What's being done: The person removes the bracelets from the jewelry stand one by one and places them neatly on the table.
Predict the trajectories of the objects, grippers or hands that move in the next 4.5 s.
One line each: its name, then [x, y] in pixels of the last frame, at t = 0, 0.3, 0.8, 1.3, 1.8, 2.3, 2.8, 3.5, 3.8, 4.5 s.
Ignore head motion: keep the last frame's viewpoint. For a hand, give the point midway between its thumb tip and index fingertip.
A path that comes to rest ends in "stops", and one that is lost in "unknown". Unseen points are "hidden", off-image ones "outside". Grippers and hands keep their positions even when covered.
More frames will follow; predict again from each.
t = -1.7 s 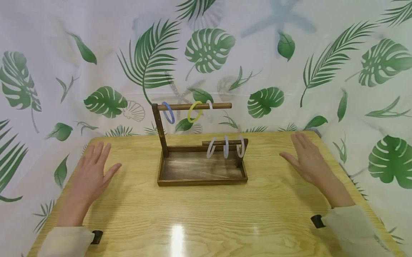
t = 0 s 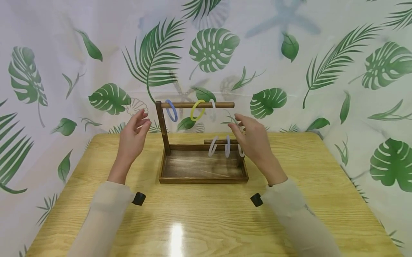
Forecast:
white bracelet: [213, 110] [213, 110] [213, 110] [213, 110] [213, 110] [212, 109] [213, 110] [214, 110] [216, 110] [223, 112]
left hand: [159, 116] [162, 109] [166, 104] [170, 103] stops
right hand: [235, 121] [230, 118] [224, 115] [219, 114] [216, 114] [215, 114] [216, 115] [220, 114] [222, 115] [228, 114]

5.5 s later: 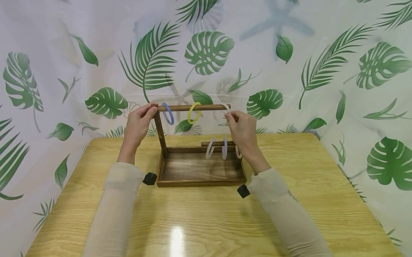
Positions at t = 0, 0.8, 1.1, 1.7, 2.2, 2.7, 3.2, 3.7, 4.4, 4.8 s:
white bracelet: [225, 114] [232, 115] [239, 115] [255, 116] [268, 124] [279, 131] [284, 137] [285, 144] [281, 152] [276, 159]
right hand: [230, 116] [237, 115] [245, 115] [261, 119] [274, 124] [286, 130] [289, 137] [289, 144] [287, 152] [282, 157]

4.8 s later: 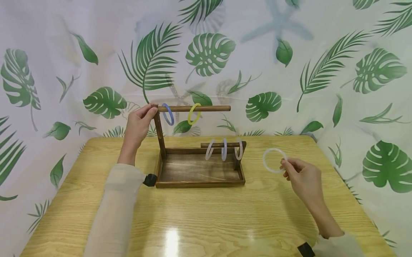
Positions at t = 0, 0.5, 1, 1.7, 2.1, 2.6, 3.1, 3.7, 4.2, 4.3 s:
white bracelet: [275, 161] [268, 166] [260, 171] [242, 180] [231, 185] [225, 189] [219, 194] [213, 198] stops
right hand: [280, 159] [275, 164] [267, 168] [251, 176] [240, 181] [234, 183] [227, 186] [221, 189] stops

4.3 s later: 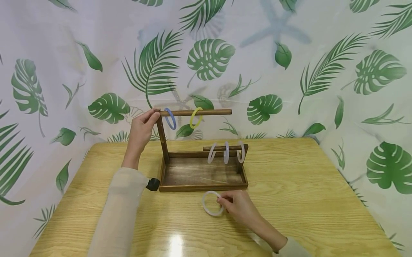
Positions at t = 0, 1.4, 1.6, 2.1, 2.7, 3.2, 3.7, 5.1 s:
right hand: [222, 194] [223, 195] [224, 194] [224, 194] [225, 195] [225, 194] [226, 186] [232, 148]

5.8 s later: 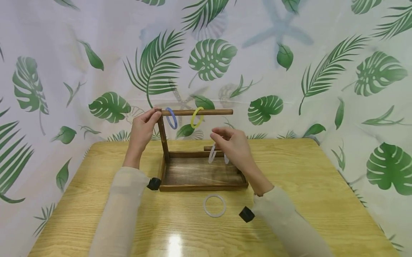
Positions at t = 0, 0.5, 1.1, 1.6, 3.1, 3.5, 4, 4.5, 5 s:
yellow bracelet: [198, 118] [198, 118] [198, 118] [197, 118] [207, 119] [212, 119] [219, 119] [226, 119] [232, 119]
right hand: [217, 133] [208, 128] [201, 123] [196, 123] [213, 123] [218, 123] [225, 122] [233, 123] [240, 122]

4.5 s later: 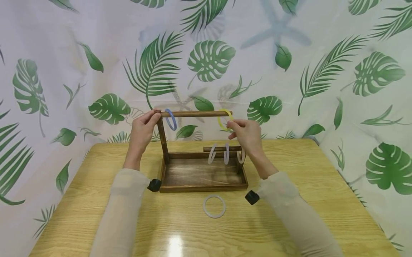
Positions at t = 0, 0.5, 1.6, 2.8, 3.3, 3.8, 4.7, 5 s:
yellow bracelet: [225, 120] [231, 120] [262, 128] [277, 152] [275, 164] [263, 176] [252, 192] [249, 197]
right hand: [232, 123] [239, 123] [268, 129] [284, 152] [281, 163] [271, 173] [261, 188] [258, 191]

